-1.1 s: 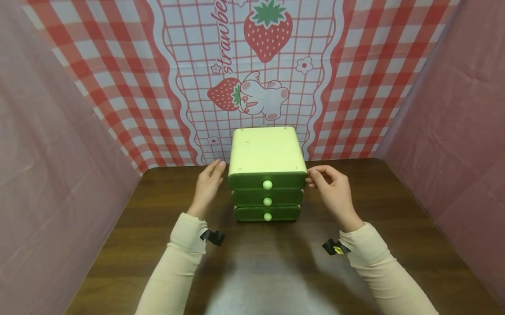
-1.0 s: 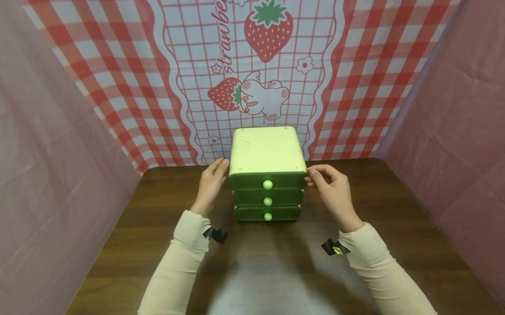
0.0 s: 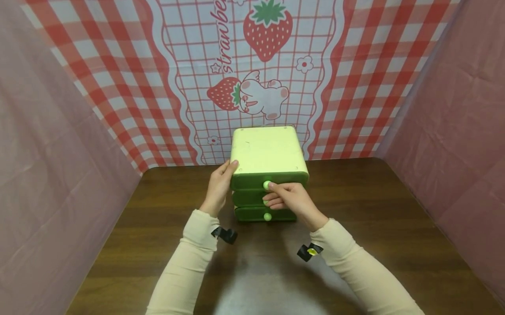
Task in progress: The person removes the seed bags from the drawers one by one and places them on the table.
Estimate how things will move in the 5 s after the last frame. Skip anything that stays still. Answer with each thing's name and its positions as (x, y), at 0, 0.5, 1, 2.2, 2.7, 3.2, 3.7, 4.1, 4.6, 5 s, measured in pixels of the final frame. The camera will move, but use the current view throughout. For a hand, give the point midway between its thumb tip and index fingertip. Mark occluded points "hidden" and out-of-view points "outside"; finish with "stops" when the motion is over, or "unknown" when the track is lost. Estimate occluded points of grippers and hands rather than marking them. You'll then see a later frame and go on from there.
green top drawer with round knob: (269, 181) (269, 182) (270, 187) (273, 208) (274, 212) stops
right hand: (270, 187) (268, 187) (270, 194) (273, 230) (274, 242) (274, 246) (274, 246) (275, 253) (291, 242) (289, 195)

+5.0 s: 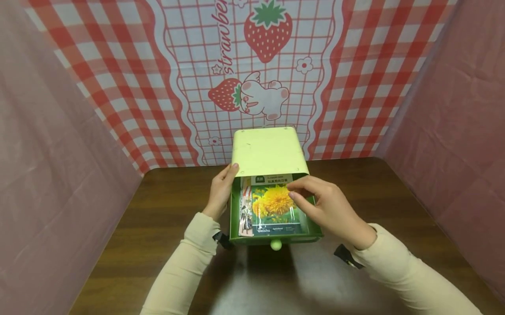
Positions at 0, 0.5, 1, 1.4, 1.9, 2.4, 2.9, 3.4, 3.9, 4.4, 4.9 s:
yellow flower seed bag: (275, 204) (275, 204) (275, 204) (271, 205) (270, 206) (263, 206) (262, 206) (259, 206) (259, 205) (263, 204) (269, 208)
right hand: (291, 194) (279, 192) (271, 200) (273, 198) (276, 197) (273, 197) (277, 190) (282, 188) (279, 198) (282, 193) (287, 199)

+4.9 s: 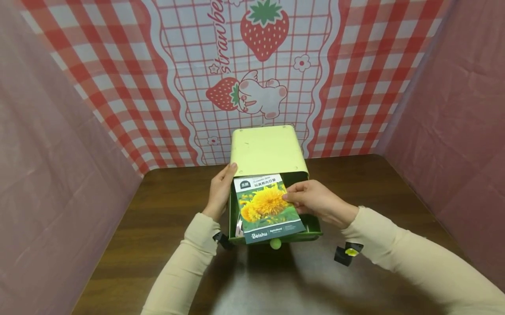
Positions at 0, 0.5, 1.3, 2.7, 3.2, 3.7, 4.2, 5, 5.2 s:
yellow flower seed bag: (267, 207) (274, 216) (324, 149) (320, 182) (318, 188) stops
right hand: (286, 198) (296, 203) (346, 144) (336, 178) (332, 184) (331, 188) (334, 187) (321, 155) (307, 164)

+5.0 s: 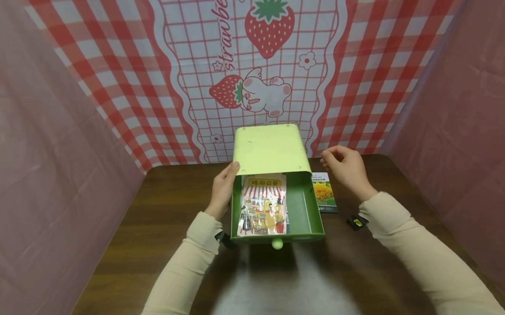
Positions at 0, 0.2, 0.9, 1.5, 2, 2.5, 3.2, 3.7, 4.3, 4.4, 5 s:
right hand: (325, 155) (310, 164) (276, 200) (274, 203) (274, 204) (272, 204) (274, 192) (283, 184) (281, 203) (281, 205) (283, 198)

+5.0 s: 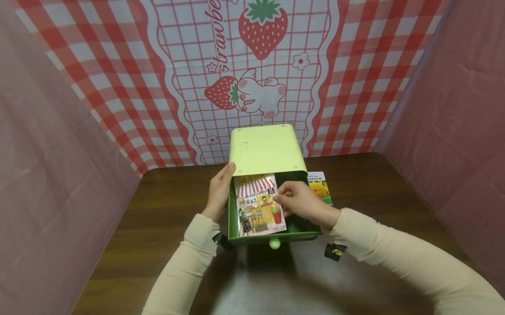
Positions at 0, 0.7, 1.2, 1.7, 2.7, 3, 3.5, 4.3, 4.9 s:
pink illustrated seed bag: (260, 204) (264, 201) (269, 212) (277, 205) (339, 150) (347, 159) (345, 175) (344, 189) (343, 189)
right hand: (279, 198) (286, 194) (291, 204) (302, 197) (360, 149) (369, 157) (367, 174) (365, 189) (361, 191)

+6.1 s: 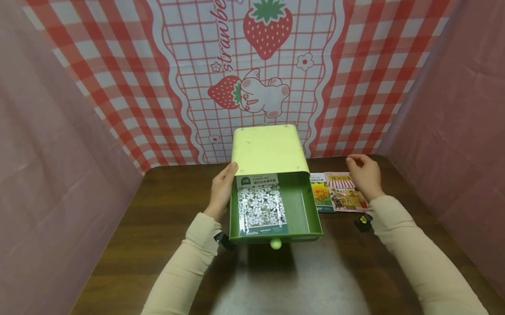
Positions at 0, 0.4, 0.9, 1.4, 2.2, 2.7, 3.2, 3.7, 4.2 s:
right hand: (352, 157) (323, 153) (285, 183) (273, 199) (270, 205) (271, 205) (274, 194) (284, 185) (280, 200)

